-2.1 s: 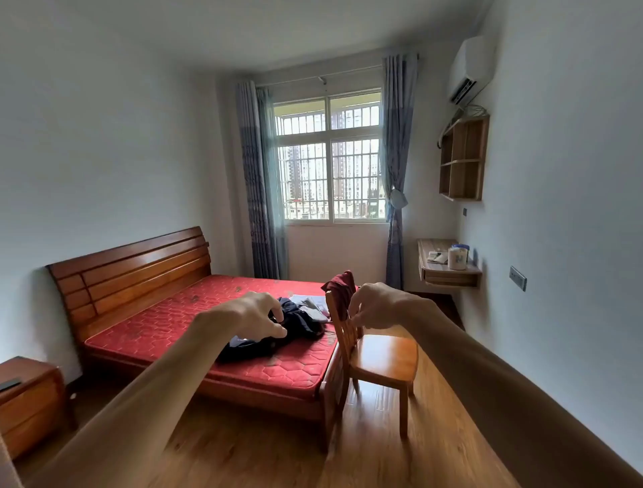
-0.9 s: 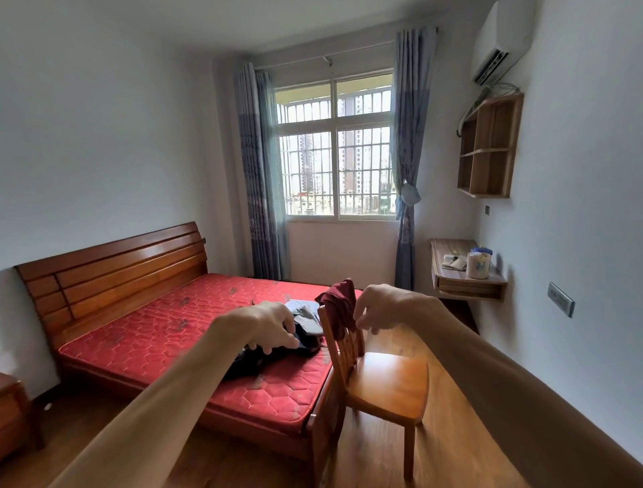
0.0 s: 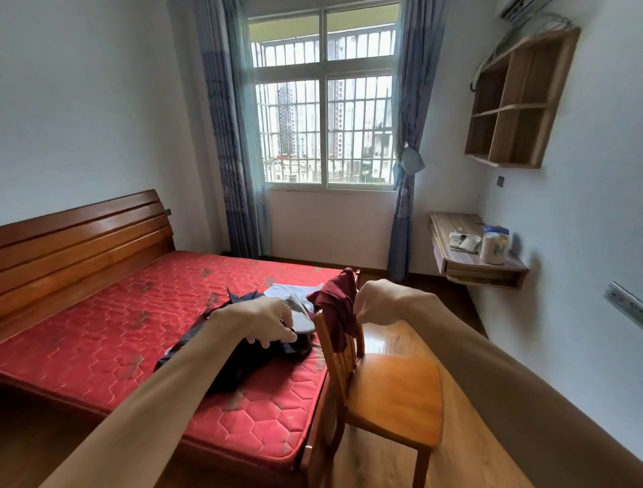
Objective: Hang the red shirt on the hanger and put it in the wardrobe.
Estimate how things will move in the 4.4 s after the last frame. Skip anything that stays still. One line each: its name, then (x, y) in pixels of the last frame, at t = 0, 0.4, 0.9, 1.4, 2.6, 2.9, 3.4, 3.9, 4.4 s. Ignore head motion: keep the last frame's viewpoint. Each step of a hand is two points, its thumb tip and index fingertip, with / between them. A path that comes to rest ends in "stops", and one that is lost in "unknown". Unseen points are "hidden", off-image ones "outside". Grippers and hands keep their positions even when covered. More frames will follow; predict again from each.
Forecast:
dark red shirt: (338, 303) (338, 303) (338, 303) (338, 303) (331, 295) (323, 273) (322, 247) (310, 241) (288, 242)
left hand: (295, 335)/(293, 327) (302, 325)/(301, 321) (330, 283)/(327, 284) (329, 281)/(326, 284) (321, 272)/(321, 266) (311, 238)/(311, 237) (307, 239)/(303, 241) (287, 222)/(285, 230) (273, 210)/(281, 210)
right hand: (357, 317)/(358, 319) (355, 313)/(355, 314) (365, 276)/(365, 279) (363, 274)/(360, 279) (340, 275)/(331, 263) (332, 251)/(327, 253) (319, 215)/(311, 212) (313, 200)/(304, 194) (265, 209)/(261, 216)

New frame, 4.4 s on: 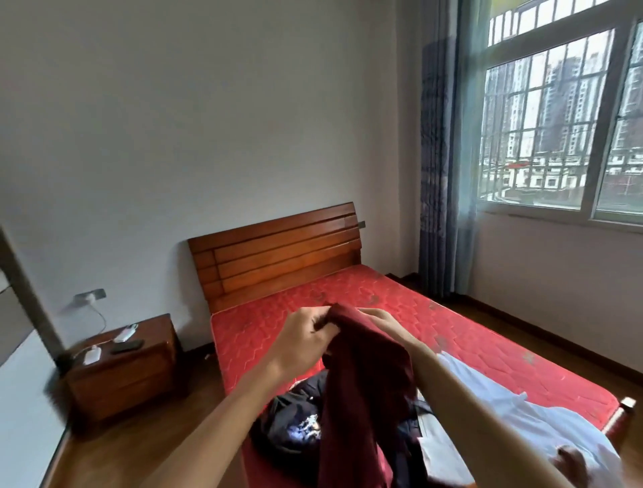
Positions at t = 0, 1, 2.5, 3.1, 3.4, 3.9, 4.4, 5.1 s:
dark red shirt: (364, 397) (263, 392) outside outside outside outside outside outside
left hand: (341, 324)/(354, 331) (176, 300)/(190, 297) outside outside outside outside outside outside
right hand: (342, 309)/(336, 316) (272, 281)/(261, 282) outside outside outside outside outside outside

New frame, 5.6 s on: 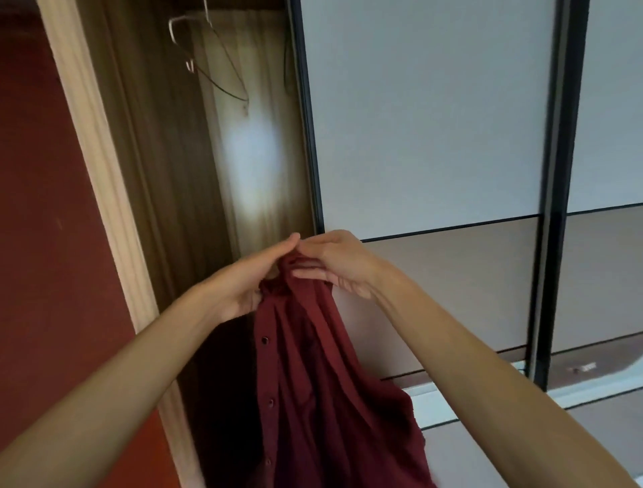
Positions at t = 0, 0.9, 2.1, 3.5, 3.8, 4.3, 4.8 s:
dark red shirt: (327, 392) (312, 339) (403, 310) (308, 266) (254, 244) (215, 238) (245, 247)
pink wire hanger: (209, 55) (209, 55) (209, 55) (209, 55) (209, 55) (221, 68) (251, 97)
white and brown sliding wardrobe door: (437, 241) (452, 234) (548, 222) hidden hidden hidden hidden
left hand: (302, 238)/(312, 268) (324, 253)/(327, 258) (409, 245)/(410, 249) (286, 193)/(289, 198) (230, 166)/(236, 171) (192, 153)/(199, 159) (236, 170)/(244, 176)
right hand: (297, 249)/(289, 257) (373, 275)/(374, 269) (517, 265)/(513, 238) (319, 166)/(312, 178) (258, 96)/(245, 112) (155, 15)/(155, 54) (253, 95)/(254, 128)

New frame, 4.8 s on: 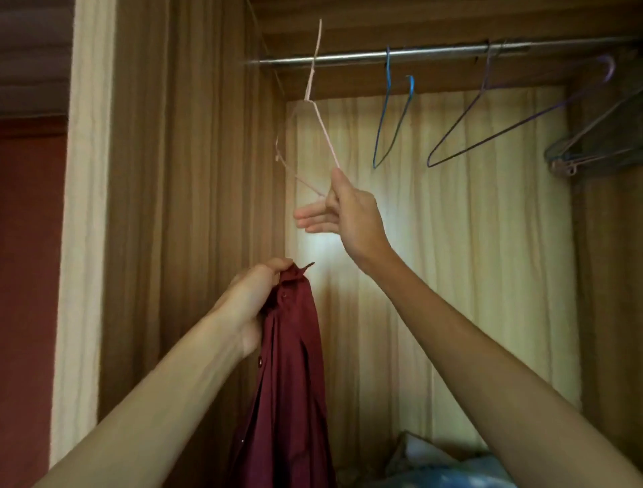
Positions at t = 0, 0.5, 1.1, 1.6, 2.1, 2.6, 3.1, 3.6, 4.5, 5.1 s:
dark red shirt: (286, 387) outside outside outside outside outside outside outside outside outside
pink wire hanger: (309, 141) (408, 331) (486, 386) outside outside outside outside outside outside (463, 458)
left hand: (295, 264)/(305, 273) (380, 361)/(399, 365) (442, 410)/(454, 433) (478, 446)/(491, 425) (551, 450)/(587, 455) (566, 469)/(581, 466) (374, 376)/(389, 372) (397, 376)/(386, 384) (431, 413)/(420, 410) (392, 351)/(386, 350)
right hand: (334, 168)/(328, 211) (471, 451)/outside (516, 397)/(507, 405) outside outside outside outside (544, 473)/(522, 475) (463, 464)/(477, 437) outside

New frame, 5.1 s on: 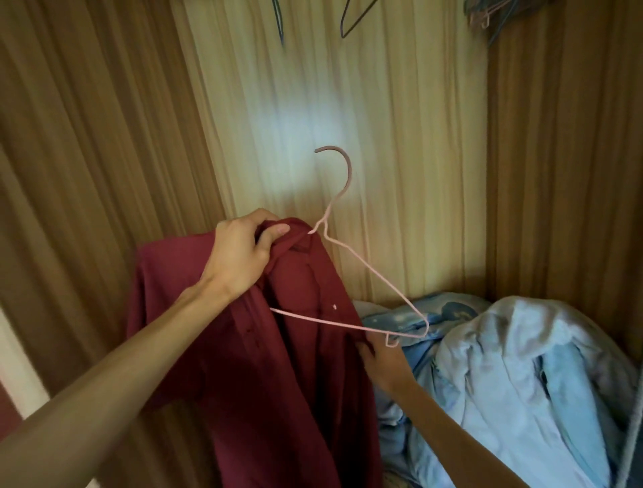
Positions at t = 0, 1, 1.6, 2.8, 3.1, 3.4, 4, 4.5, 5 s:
dark red shirt: (276, 362) (336, 355) (325, 301) (233, 172) (188, 129) (169, 108) (183, 142) (150, 187) (150, 187)
pink wire hanger: (327, 282) (348, 269) (293, 218) (147, 31) outside outside outside outside outside
left hand: (281, 221)/(281, 222) (324, 229)/(319, 240) (261, 173)/(264, 180) (179, 73)/(174, 68) (157, 16)/(148, 15) outside (170, 45)/(164, 37) (221, 109)/(208, 59) (469, 215)/(469, 173)
right hand: (357, 345)/(358, 341) (367, 224)/(365, 237) (402, 207)/(420, 237) (229, 13)/outside outside outside outside (278, 65)/(270, 54) outside/(636, 191)

